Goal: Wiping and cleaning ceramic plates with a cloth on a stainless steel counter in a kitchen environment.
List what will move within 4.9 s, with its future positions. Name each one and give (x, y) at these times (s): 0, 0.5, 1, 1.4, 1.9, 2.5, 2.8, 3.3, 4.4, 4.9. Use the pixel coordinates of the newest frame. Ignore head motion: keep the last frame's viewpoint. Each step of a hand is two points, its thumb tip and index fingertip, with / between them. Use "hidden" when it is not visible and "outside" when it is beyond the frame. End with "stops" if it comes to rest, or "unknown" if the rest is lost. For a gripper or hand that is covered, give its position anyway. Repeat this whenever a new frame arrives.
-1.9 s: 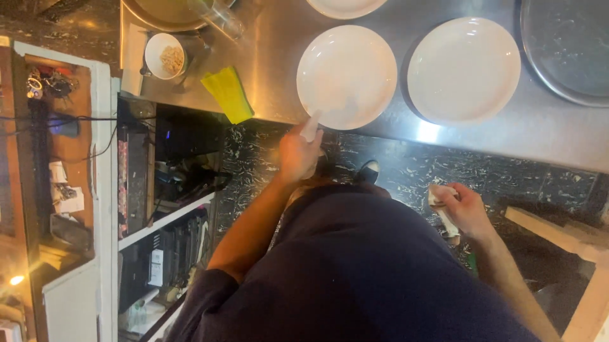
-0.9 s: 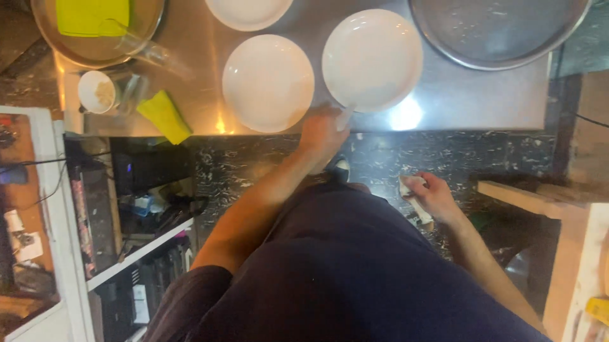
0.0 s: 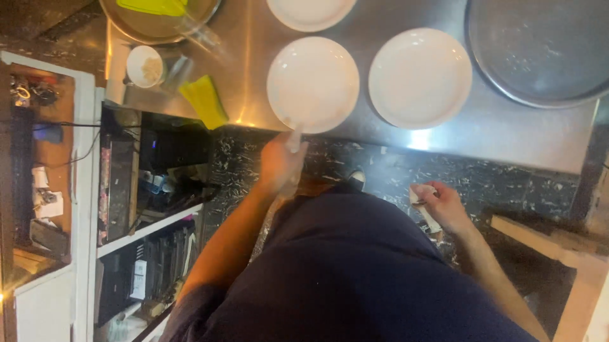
clear spray bottle: (293, 160) (216, 58) stops
white ceramic plate: (313, 85) (313, 85) (313, 85) (319, 86) (402, 41) (423, 21) (424, 22) outside (416, 37) (397, 23)
beige cloth: (424, 208) (377, 175) (375, 170) (401, 173) (450, 167) (482, 22) outside (387, 24) outside (463, 5)
left hand: (310, 148)/(296, 138) (220, 45)/(200, 32) (278, 89)/(269, 78) (284, 66)/(280, 62) (365, 39)/(376, 18) outside (354, 0)/outside outside outside outside
right hand: (415, 189)/(416, 193) (385, 151)/(381, 152) (397, 164)/(384, 154) (435, 166)/(418, 151) (479, 150)/(459, 146) (471, 52)/(473, 33) (375, 31)/outside (350, 85)/(350, 42) outside outside

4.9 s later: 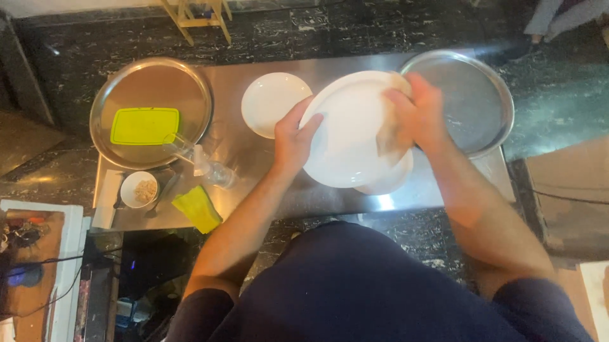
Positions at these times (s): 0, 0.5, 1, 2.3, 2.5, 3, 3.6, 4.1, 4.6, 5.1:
white ceramic plate: (358, 129) (367, 147) (371, 125) (353, 79) (358, 83) (340, 83) (340, 92) (345, 104) (385, 105) (394, 112)
beige cloth: (397, 114) (377, 117) (422, 114) (404, 68) (385, 78) (352, 129) (332, 135) (354, 134) (418, 95) (374, 140)
left hand: (322, 118)/(316, 101) (355, 128)/(350, 127) (332, 128)/(328, 124) (287, 86)/(297, 92) (295, 87)/(296, 108) (279, 84)/(282, 104) (283, 102)/(287, 96) (288, 109)/(295, 107) (329, 109)/(331, 106) (333, 114)/(334, 114)
right hand: (382, 97)/(389, 90) (383, 121)/(381, 110) (417, 109)/(422, 104) (422, 81)/(436, 45) (361, 108)/(361, 83) (343, 142)/(339, 140) (337, 173)/(329, 158) (352, 166)/(342, 140) (396, 144)/(394, 102) (366, 180)/(355, 144)

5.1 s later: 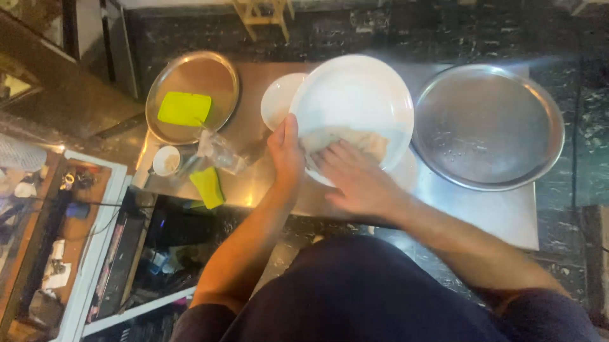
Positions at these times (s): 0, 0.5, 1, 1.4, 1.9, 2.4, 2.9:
white ceramic plate: (351, 121) (341, 126) (328, 131) (342, 118) (344, 96) (332, 133) (333, 141)
beige cloth: (346, 146) (339, 52) (370, 104) (399, 110) (411, 94) (370, 95) (372, 104)
left hand: (292, 115)/(301, 114) (308, 114)/(305, 121) (289, 117)/(291, 109) (304, 134)/(292, 101) (292, 98)/(287, 99) (303, 112)/(307, 97) (309, 125)/(312, 120)
right hand: (332, 184)/(325, 147) (334, 104)/(319, 69) (363, 91)/(371, 80) (388, 105)/(396, 92) (401, 93)/(407, 78) (370, 107)/(383, 101) (372, 120)/(391, 121)

